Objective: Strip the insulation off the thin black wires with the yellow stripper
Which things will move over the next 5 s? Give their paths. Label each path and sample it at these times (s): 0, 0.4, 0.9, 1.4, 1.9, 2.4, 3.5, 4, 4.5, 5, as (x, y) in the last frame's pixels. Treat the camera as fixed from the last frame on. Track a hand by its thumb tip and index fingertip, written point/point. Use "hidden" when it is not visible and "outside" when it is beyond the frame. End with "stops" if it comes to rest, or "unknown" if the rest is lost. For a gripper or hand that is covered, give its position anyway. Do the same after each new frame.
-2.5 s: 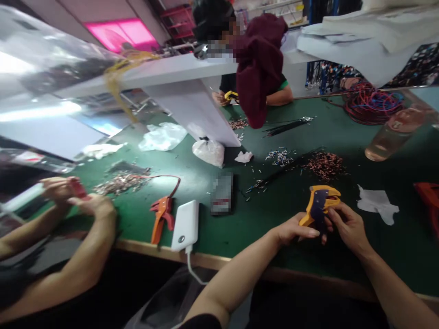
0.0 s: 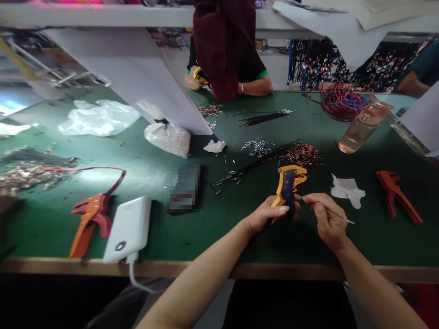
yellow and navy wire stripper: (288, 186) (282, 183) (282, 185) (283, 186) (283, 187) (249, 168) (286, 187) (288, 191) stops
thin black wire: (328, 208) (322, 215) (326, 214) (330, 211) (332, 210) (333, 188) (324, 178) (321, 182) stops
left hand: (287, 210)/(299, 201) (282, 206)/(296, 198) (284, 206)/(297, 198) (287, 210)/(296, 202) (291, 208)/(289, 209) (265, 179)/(268, 174) (284, 210)/(298, 202) (286, 214)/(300, 206) (285, 214)/(300, 207) (287, 216)/(300, 211)
right hand: (315, 204)/(303, 201) (312, 209)/(298, 205) (313, 208)/(300, 206) (316, 207)/(303, 205) (317, 205)/(305, 204) (331, 186)/(320, 185) (338, 176)/(330, 181) (328, 181)/(319, 183) (329, 182)/(319, 184) (327, 183)/(318, 187)

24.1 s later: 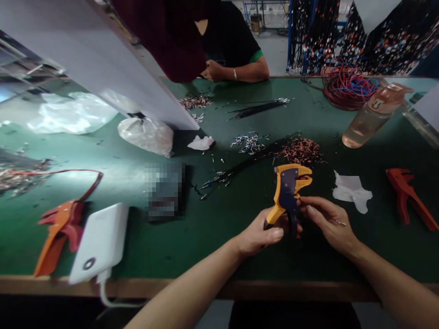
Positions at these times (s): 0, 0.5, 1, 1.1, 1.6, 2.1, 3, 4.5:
yellow and navy wire stripper: (288, 191) (297, 200) (295, 201) (295, 202) (294, 203) (297, 209) (269, 188) (294, 207)
thin black wire: (322, 214) (335, 213) (331, 219) (330, 219) (329, 217) (329, 217) (324, 209) (332, 196)
left hand: (283, 236)/(302, 210) (291, 243)/(305, 219) (294, 243)/(302, 224) (298, 244)/(298, 231) (300, 253)/(303, 230) (295, 245)/(303, 231) (281, 227)/(293, 207) (278, 243)/(307, 224)
right hand: (306, 208)/(299, 200) (318, 203)/(313, 210) (313, 209)/(307, 218) (312, 210)/(307, 219) (311, 211)/(308, 219) (312, 209)/(308, 219) (311, 203)/(307, 209) (330, 188)/(326, 201)

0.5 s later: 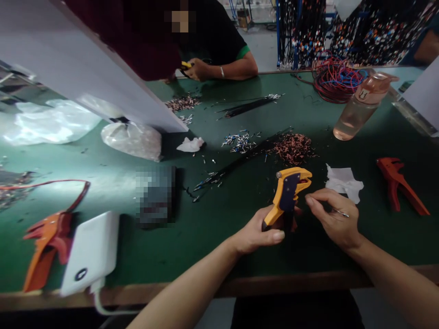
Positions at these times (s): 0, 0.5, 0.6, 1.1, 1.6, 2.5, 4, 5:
yellow and navy wire stripper: (288, 195) (285, 196) (286, 197) (285, 198) (288, 204) (258, 185) (285, 202) (283, 201)
thin black wire: (325, 205) (321, 210) (320, 211) (319, 209) (319, 209) (315, 202) (322, 188) (318, 188)
left hand: (281, 237)/(298, 213) (284, 237)/(294, 218) (288, 238)/(290, 225) (290, 246)/(296, 224) (286, 239)/(296, 225) (271, 222)/(284, 202) (268, 238)/(299, 218) (286, 232)/(286, 231)
right hand: (308, 197)/(304, 203) (303, 202)/(298, 211) (302, 204)/(298, 213) (301, 204)/(299, 213) (302, 203)/(299, 213) (301, 197)/(298, 203) (319, 180)/(317, 194) (313, 185)/(313, 196)

